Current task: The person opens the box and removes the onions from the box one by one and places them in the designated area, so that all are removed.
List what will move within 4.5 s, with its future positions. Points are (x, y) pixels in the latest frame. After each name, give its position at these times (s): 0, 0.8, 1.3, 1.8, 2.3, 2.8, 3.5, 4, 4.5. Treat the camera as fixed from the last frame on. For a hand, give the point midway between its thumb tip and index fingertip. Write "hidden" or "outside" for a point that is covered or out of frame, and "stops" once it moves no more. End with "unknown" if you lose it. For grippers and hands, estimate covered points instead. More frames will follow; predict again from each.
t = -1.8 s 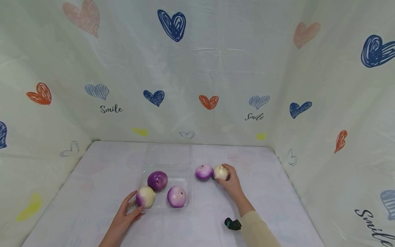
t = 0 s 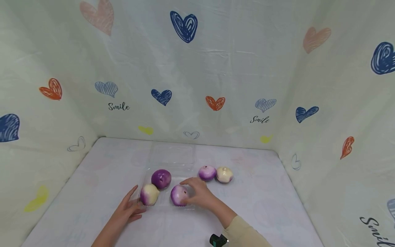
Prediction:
light purple onion: (180, 196) (179, 196) (179, 193) (188, 183) (207, 175) (222, 172) (240, 172) stops
right hand: (179, 196) (176, 197) (176, 194) (185, 186) (204, 177) (220, 174) (238, 172) stops

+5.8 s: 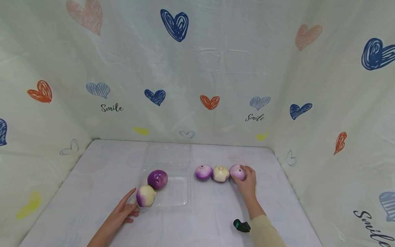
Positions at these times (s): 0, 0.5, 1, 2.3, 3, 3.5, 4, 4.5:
right hand: (236, 173) (228, 168) (207, 170) (159, 192) (147, 198) (143, 198) stops

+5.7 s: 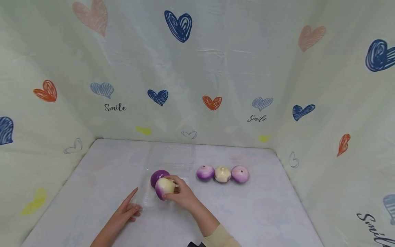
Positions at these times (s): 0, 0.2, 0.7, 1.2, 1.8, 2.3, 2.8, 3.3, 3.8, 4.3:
cream and purple onion: (165, 189) (169, 187) (187, 180) (207, 174) (225, 172) (239, 174) (255, 174) (260, 176) stops
right hand: (161, 189) (165, 187) (185, 181) (205, 174) (223, 171) (237, 174) (255, 176) (261, 177) stops

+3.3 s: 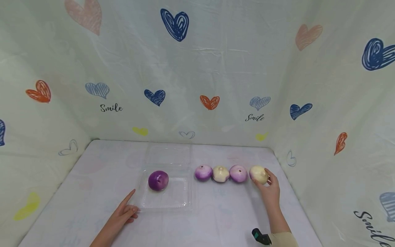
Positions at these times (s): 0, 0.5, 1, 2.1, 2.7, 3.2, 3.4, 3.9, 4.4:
right hand: (259, 176) (259, 176) (258, 177) (256, 176) (255, 175) (255, 171) (248, 169) (227, 173) (206, 174)

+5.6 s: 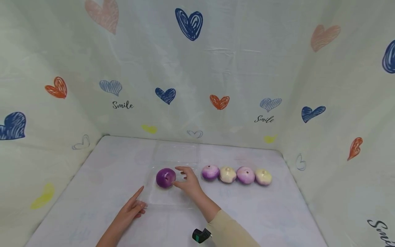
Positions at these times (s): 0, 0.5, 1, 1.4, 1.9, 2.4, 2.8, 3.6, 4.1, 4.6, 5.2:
dark purple onion: (166, 178) (166, 178) (163, 178) (162, 178) (160, 180) (159, 181) (160, 182) (179, 174) (195, 172) (218, 171) (239, 171)
right hand: (171, 177) (163, 179) (160, 180) (160, 181) (158, 182) (156, 182) (157, 183) (179, 174) (196, 172) (219, 171) (242, 171)

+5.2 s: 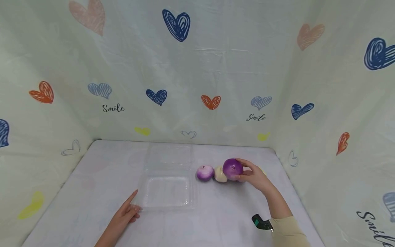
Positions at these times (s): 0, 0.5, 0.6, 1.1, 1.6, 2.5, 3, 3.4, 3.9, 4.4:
dark purple onion: (233, 169) (251, 167) (254, 167) (266, 165) (275, 168) (276, 175) stops
right hand: (235, 170) (254, 167) (257, 167) (272, 166) (280, 170) (282, 177) stops

